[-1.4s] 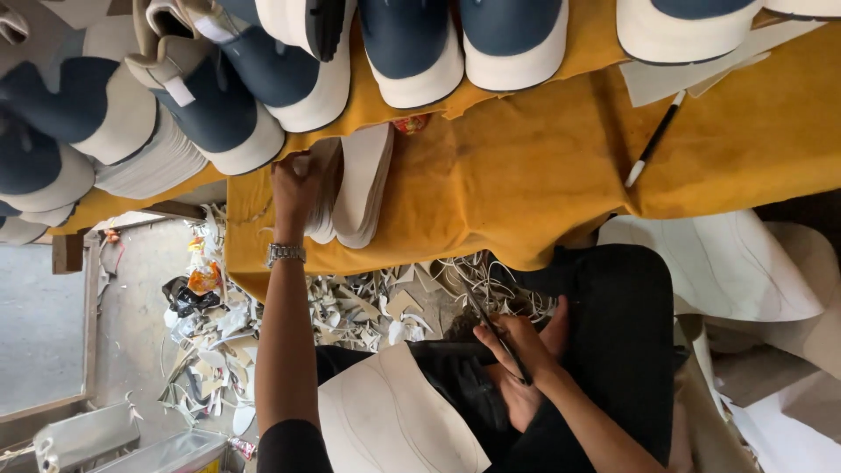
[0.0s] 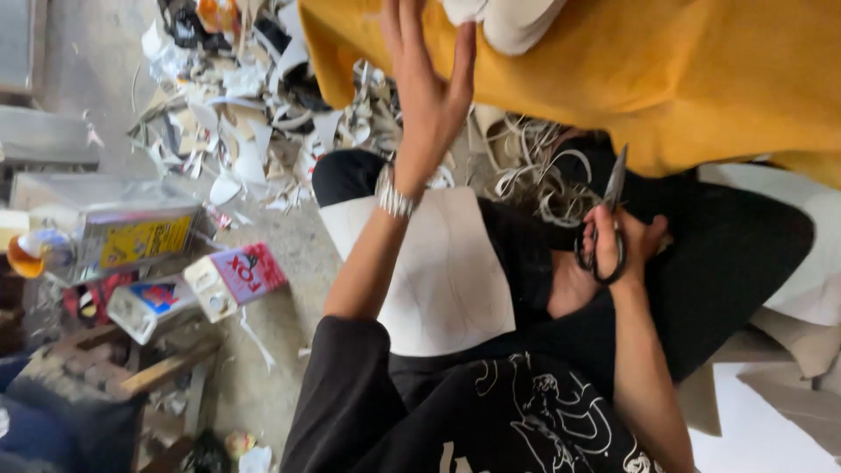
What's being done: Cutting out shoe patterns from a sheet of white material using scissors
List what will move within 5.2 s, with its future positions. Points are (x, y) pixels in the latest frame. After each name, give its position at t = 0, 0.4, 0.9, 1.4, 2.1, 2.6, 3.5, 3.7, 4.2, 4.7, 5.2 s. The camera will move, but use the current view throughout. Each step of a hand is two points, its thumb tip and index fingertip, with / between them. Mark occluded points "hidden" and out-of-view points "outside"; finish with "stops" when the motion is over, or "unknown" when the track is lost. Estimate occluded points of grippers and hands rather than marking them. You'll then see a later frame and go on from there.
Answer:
black-handled scissors: (608, 217) (591, 223) (596, 232) (584, 341) (542, 324) (542, 320) (545, 324) (541, 323) (531, 326) (526, 321) (523, 321)
white sheet with traced outlines: (440, 273) (419, 274) (414, 262) (432, 240) (435, 237) (442, 238) (440, 246) (439, 245) (435, 250) stops
right hand: (601, 205)/(587, 223) (579, 219)/(573, 234) (580, 223)/(574, 242) (571, 353)/(562, 342) (525, 323)/(529, 334) (529, 325)/(527, 331) (519, 330)/(539, 344) (521, 329)/(532, 347) (524, 320)/(527, 358) (517, 309)/(520, 356) (512, 307)/(516, 354)

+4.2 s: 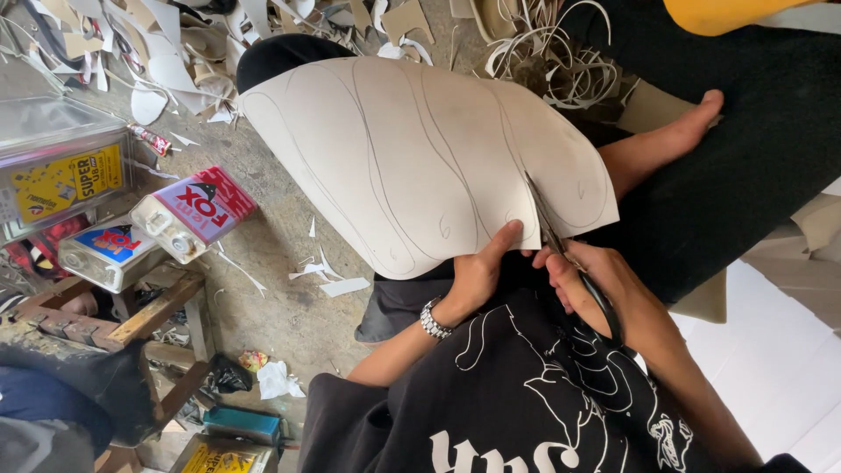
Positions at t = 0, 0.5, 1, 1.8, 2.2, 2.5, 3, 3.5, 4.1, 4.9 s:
black-handled scissors: (560, 250) (553, 244) (548, 243) (559, 257) (545, 235) (544, 200) (543, 191) (541, 171) (542, 158) (547, 147)
white sheet with traced outlines: (427, 158) (424, 159) (425, 159) (428, 148) (461, 135) (456, 126) (444, 127) (422, 128) (406, 134) (354, 147)
left hand: (520, 221)/(517, 230) (520, 235)/(510, 265) (524, 234)/(513, 263) (528, 276)/(519, 290) (476, 58)/(429, 15) (487, 84)/(451, 45) (476, 75)/(457, 42) (470, 76)/(455, 44) (467, 76)/(452, 42) (461, 79)/(460, 39)
right hand: (553, 245)/(554, 287) (543, 230)/(545, 284) (535, 228)/(540, 281) (525, 212)/(533, 258) (517, 221)/(532, 224) (521, 208)/(529, 193) (514, 197)/(527, 197) (511, 185)/(535, 197) (507, 172)/(544, 186) (505, 160)/(544, 174)

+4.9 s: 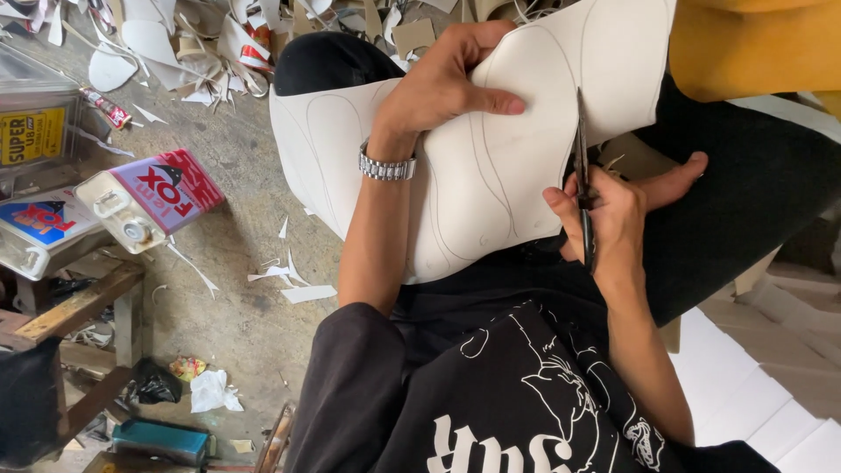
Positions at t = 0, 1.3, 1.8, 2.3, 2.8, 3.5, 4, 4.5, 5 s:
black-handled scissors: (582, 181) (596, 142) (604, 145) (738, 235) (669, 305) (671, 302) (686, 313) (672, 311) (683, 316)
white sheet with traced outlines: (467, 160) (451, 204) (538, 265) stops
white insole piece with pencil outline: hidden (643, 33) (680, 31) (736, 273) (645, 267) (636, 279) (647, 283) (650, 305) (636, 313)
left hand: (532, 110)/(536, 73) outside outside (795, 235)/(784, 177) (694, 250)/(665, 258) (683, 257)/(648, 262) (698, 278)/(663, 283) (698, 308)/(659, 313) (684, 337)/(673, 314)
right hand: (544, 188)/(572, 205) (552, 156)/(587, 168) (570, 160)/(588, 173) (673, 243)/(669, 254) (645, 323)/(637, 279) (640, 326)/(633, 292) (641, 340)/(653, 310) (621, 341)/(647, 297) (622, 351)/(668, 291)

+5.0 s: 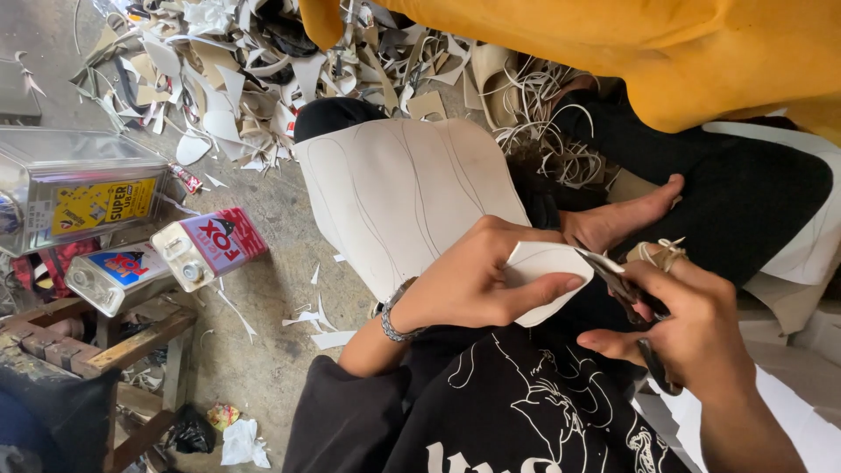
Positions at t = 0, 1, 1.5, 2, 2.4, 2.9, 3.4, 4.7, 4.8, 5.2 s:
black-handled scissors: (633, 305) (615, 275) (615, 291) (621, 296) (622, 302) (622, 301) (620, 300) (614, 300) stops
white insole piece with pencil outline: (545, 273) (536, 217) (505, 232) (495, 236) (485, 213) (482, 209) (495, 187) (503, 166) (477, 158) (488, 166)
left hand: (579, 286)/(580, 276) (602, 258)/(609, 259) (592, 243)/(589, 248) (589, 257)/(594, 272) (574, 259)/(564, 280) (563, 273)/(576, 256) (547, 237)/(541, 250) (539, 222)/(503, 269) (541, 231)/(503, 282) (546, 229)/(517, 278)
right hand: (579, 340)/(621, 284) (556, 286)/(597, 263) (556, 306)/(596, 275) (568, 321)/(597, 279) (566, 320)/(610, 294) (566, 331)/(610, 284) (564, 328)/(612, 293) (564, 324)/(606, 283) (566, 332)/(604, 277) (559, 326)/(599, 275)

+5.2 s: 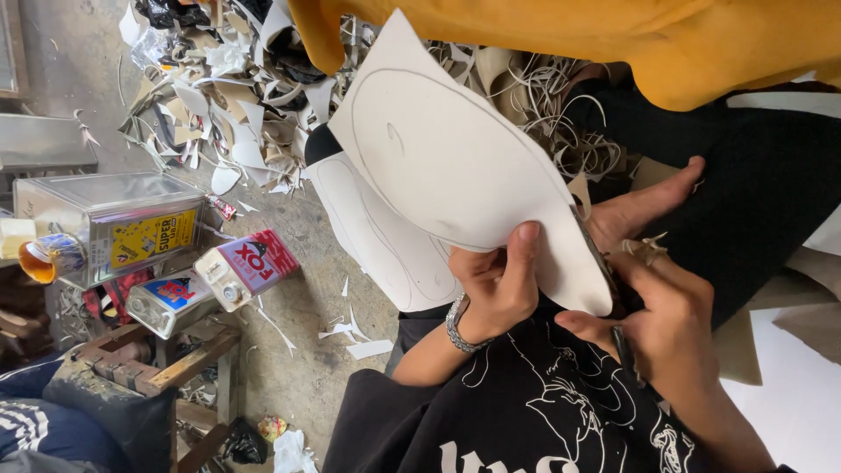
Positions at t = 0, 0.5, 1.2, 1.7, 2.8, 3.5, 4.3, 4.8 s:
black-handled scissors: (611, 289) (613, 283) (625, 281) (627, 290) (642, 284) (640, 287) (640, 294) (644, 294)
white insole piece with pencil outline: (467, 168) (480, 174) (511, 179) (518, 200) (536, 228) (539, 243) (546, 259) (541, 262)
left hand: (528, 224)/(508, 274) (545, 236)/(519, 280) (564, 259)/(549, 283) (550, 220)/(521, 265) (558, 254)/(547, 253) (558, 274)/(555, 230) (557, 268)/(542, 276) (558, 277)/(533, 293)
right hand: (558, 319)/(599, 265) (564, 321)/(598, 253) (576, 311)/(611, 258) (579, 321)/(618, 278) (584, 322)/(630, 257) (585, 323)/(631, 264) (582, 334)/(632, 259) (586, 329)/(637, 260)

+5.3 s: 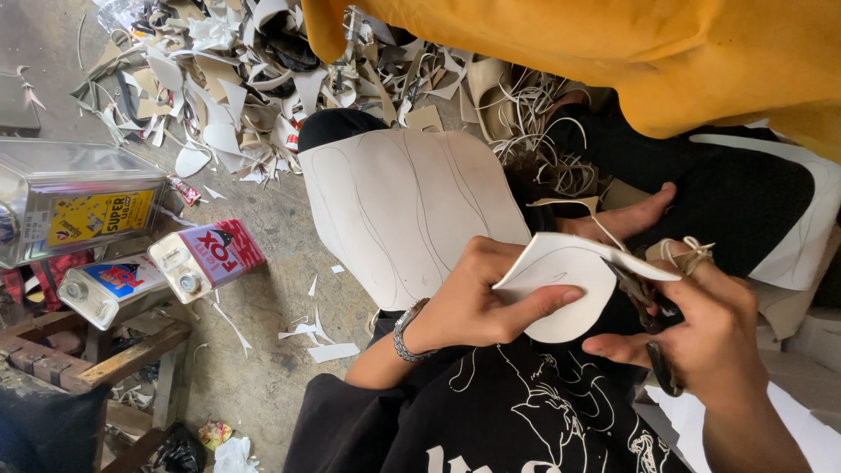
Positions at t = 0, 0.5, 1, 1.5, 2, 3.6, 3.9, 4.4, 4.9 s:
black-handled scissors: (644, 305) (649, 303) (637, 308) (637, 300) (615, 311) (642, 312) (641, 314) (649, 313) (640, 314)
white insole piece with pencil outline: (562, 282) (550, 280) (516, 281) (482, 286) (472, 276) (464, 251) (462, 245) (483, 212) (468, 208)
left hand: (574, 295)/(551, 303) (560, 299)/(528, 306) (510, 299)/(485, 298) (496, 286)/(530, 272) (574, 276)/(637, 222) (573, 296)/(550, 323) (571, 294)/(542, 324) (541, 275)/(547, 245) (523, 258)/(538, 252)
right hand: (586, 346)/(633, 259) (587, 348)/(636, 272) (573, 345)/(630, 289) (579, 326)/(628, 282) (562, 335)/(600, 279) (588, 351)/(643, 269) (581, 343)/(628, 270) (580, 328)/(638, 280) (579, 331)/(634, 286)

